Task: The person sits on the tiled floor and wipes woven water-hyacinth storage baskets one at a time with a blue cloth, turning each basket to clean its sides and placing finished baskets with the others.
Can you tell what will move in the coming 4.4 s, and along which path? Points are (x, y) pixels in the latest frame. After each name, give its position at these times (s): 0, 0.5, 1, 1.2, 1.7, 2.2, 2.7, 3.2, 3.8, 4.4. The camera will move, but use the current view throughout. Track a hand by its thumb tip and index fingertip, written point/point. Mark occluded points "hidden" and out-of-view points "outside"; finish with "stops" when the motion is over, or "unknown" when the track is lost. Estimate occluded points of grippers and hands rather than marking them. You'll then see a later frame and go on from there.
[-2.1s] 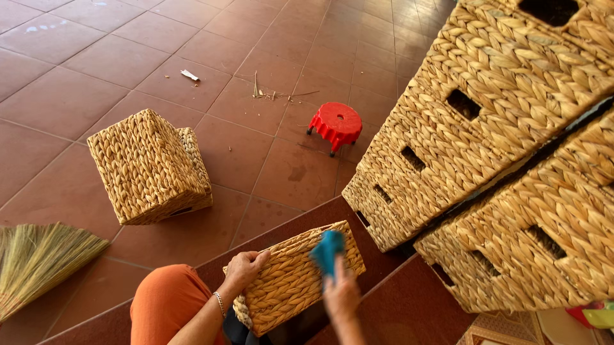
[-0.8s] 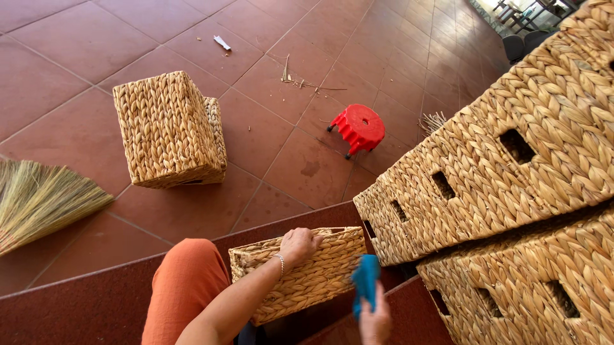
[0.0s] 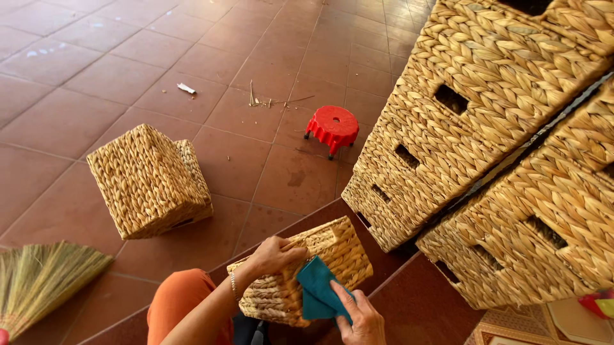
small woven basket: (301, 271) (310, 262) (315, 265) (315, 264) (314, 258) (310, 270) (311, 273) (310, 269) (311, 258) (310, 259)
blue cloth: (321, 290) (310, 276) (330, 256) (299, 286) (293, 291) (338, 246) (366, 235) (312, 275) (290, 301) (276, 307)
left hand: (304, 252)/(285, 260) (303, 241)/(297, 257) (303, 239)/(300, 246) (298, 240)/(293, 251) (298, 232)/(295, 236) (298, 242)/(295, 244) (300, 247)/(297, 254) (294, 242)/(292, 248) (290, 241)/(290, 246) (289, 238)/(288, 245)
right hand: (344, 316)/(336, 283) (329, 295)/(323, 269) (330, 286)/(338, 256) (314, 305)/(311, 276) (315, 315)/(307, 284) (345, 276)/(354, 249) (370, 258)/(382, 236) (337, 296)/(334, 266) (320, 320)/(310, 290) (301, 334)/(292, 305)

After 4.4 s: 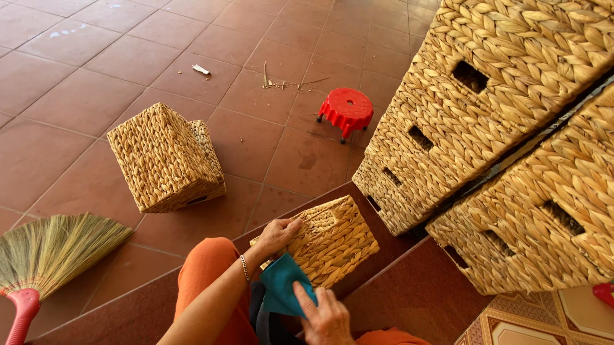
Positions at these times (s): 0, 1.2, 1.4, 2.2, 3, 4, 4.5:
small woven basket: (319, 241) (314, 249) (318, 244) (316, 248) (307, 248) (275, 259) (259, 255)
blue cloth: (285, 285) (339, 240) (280, 286) (308, 268) (355, 236) (344, 260) (324, 274)
left hand: (299, 220)/(298, 227) (299, 224)/(295, 235) (295, 223)/(292, 223) (299, 224)/(291, 228) (296, 223)/(292, 230) (254, 233)/(255, 232) (293, 212)/(276, 222)
right hand: (308, 312)/(300, 284) (344, 267)/(351, 242) (301, 315)/(296, 283) (337, 285)/(330, 261) (369, 261)/(375, 236) (344, 274)/(349, 256) (323, 284)/(330, 269)

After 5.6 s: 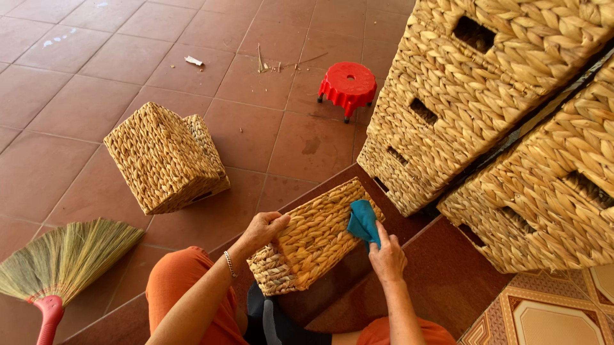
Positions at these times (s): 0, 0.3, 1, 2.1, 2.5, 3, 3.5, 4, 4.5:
small woven basket: (312, 236) (316, 234) (319, 240) (300, 245) (307, 241) (306, 243) (309, 245) (320, 239) (318, 241)
blue cloth: (364, 222) (288, 248) (271, 269) (356, 214) (263, 274) (292, 235) (366, 216) (284, 271) (312, 238)
left hand: (287, 217)/(288, 226) (285, 214)/(285, 222) (268, 236)/(272, 241) (256, 236)/(258, 244) (253, 236)/(255, 244) (254, 233)/(255, 238) (268, 232)/(268, 233) (270, 231)/(269, 236) (270, 224)/(270, 237)
right hand: (373, 241)/(377, 217) (314, 270)/(309, 241) (299, 287)/(287, 264) (357, 234)/(365, 215) (290, 289)/(279, 271) (300, 259)/(301, 241) (371, 237)/(378, 217) (311, 289)/(298, 268) (316, 267)/(318, 242)

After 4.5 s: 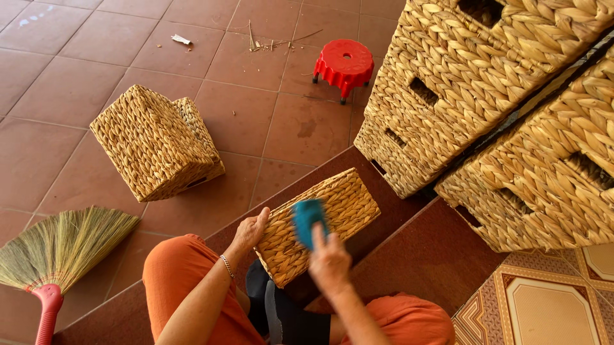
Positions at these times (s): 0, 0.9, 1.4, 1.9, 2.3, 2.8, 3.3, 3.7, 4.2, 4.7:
small woven basket: (315, 224) (317, 223) (311, 227) (326, 209) (308, 221) (315, 217) (310, 219) (309, 219) (323, 198) (321, 172)
blue cloth: (309, 221) (284, 260) (399, 223) (379, 221) (333, 233) (279, 254) (307, 227) (368, 188) (309, 218) (329, 183)
left hand: (267, 208)/(268, 221) (294, 203)/(281, 215) (304, 194)/(298, 206) (295, 203)/(295, 208) (296, 197)/(292, 200) (284, 201)/(283, 206) (291, 199)/(291, 198) (298, 196)/(300, 201) (299, 175)/(299, 180) (282, 169)/(290, 173)
right hand: (314, 250)/(315, 226) (302, 288)/(295, 260) (398, 235)/(410, 220) (384, 239)/(393, 214) (357, 256)/(352, 224) (304, 285)/(290, 258) (320, 259)/(320, 230) (372, 212)/(380, 187) (337, 239)/(322, 213) (346, 211)/(344, 181)

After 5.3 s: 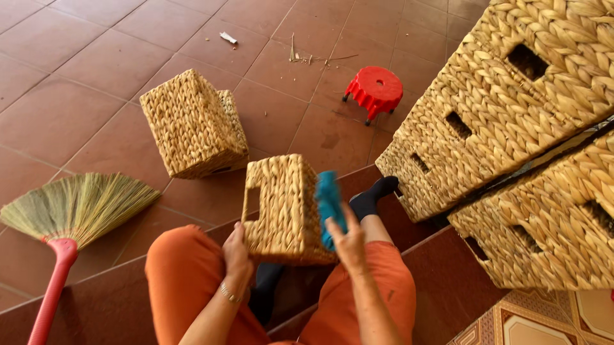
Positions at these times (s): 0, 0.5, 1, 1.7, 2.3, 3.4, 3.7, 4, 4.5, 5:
small woven basket: (286, 209) (256, 234) (252, 247) (251, 251) (257, 240) stops
blue cloth: (329, 208) (323, 249) (295, 226) (255, 245) (253, 249) (312, 226) (302, 253) (254, 253) (271, 249) (326, 255)
left hand: (238, 224)/(250, 224) (193, 240)/(202, 238) (192, 257)/(193, 256) (190, 261)/(190, 261) (206, 252)/(198, 240) (244, 258)/(204, 233) (240, 254)/(204, 234) (226, 249)/(197, 233) (232, 248)/(193, 234) (235, 249)/(199, 232)
right hand: (329, 219)/(339, 202) (321, 251)/(326, 242) (300, 240)/(304, 219) (268, 272)/(272, 242) (261, 278)/(269, 249) (316, 240)/(321, 223) (303, 274)/(313, 252) (272, 282)/(272, 250) (278, 278)/(286, 252) (326, 263)/(334, 248)

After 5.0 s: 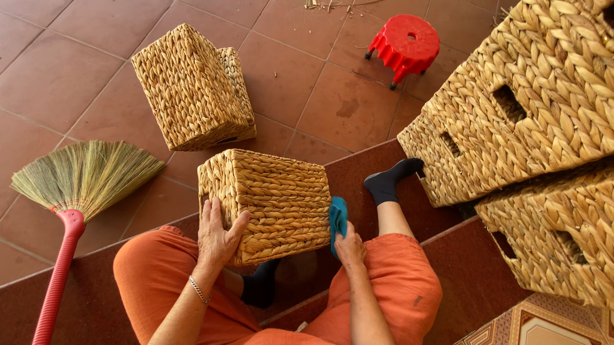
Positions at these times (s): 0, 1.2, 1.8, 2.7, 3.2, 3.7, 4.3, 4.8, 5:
small woven basket: (264, 206) (264, 207) (266, 210) (307, 198) (305, 203) (318, 203) (317, 200) (317, 196) (321, 189)
blue cloth: (338, 221) (242, 201) (340, 222) (355, 189) (347, 181) (270, 217) (274, 220) (397, 187) (398, 189)
left hand: (246, 215)/(212, 196) (230, 214)/(215, 197) (245, 211)/(209, 177) (256, 235)/(239, 194) (267, 235)/(242, 191) (275, 250)/(259, 202) (279, 241)/(244, 193) (280, 224)/(248, 185) (280, 213)/(255, 170)
right hand: (338, 229)/(346, 216) (264, 231)/(262, 201) (337, 216)/(334, 215) (359, 210)/(372, 191) (360, 204)/(365, 180) (300, 235)/(288, 212) (298, 241)/(290, 216) (394, 194)/(394, 187) (397, 196)/(398, 188)

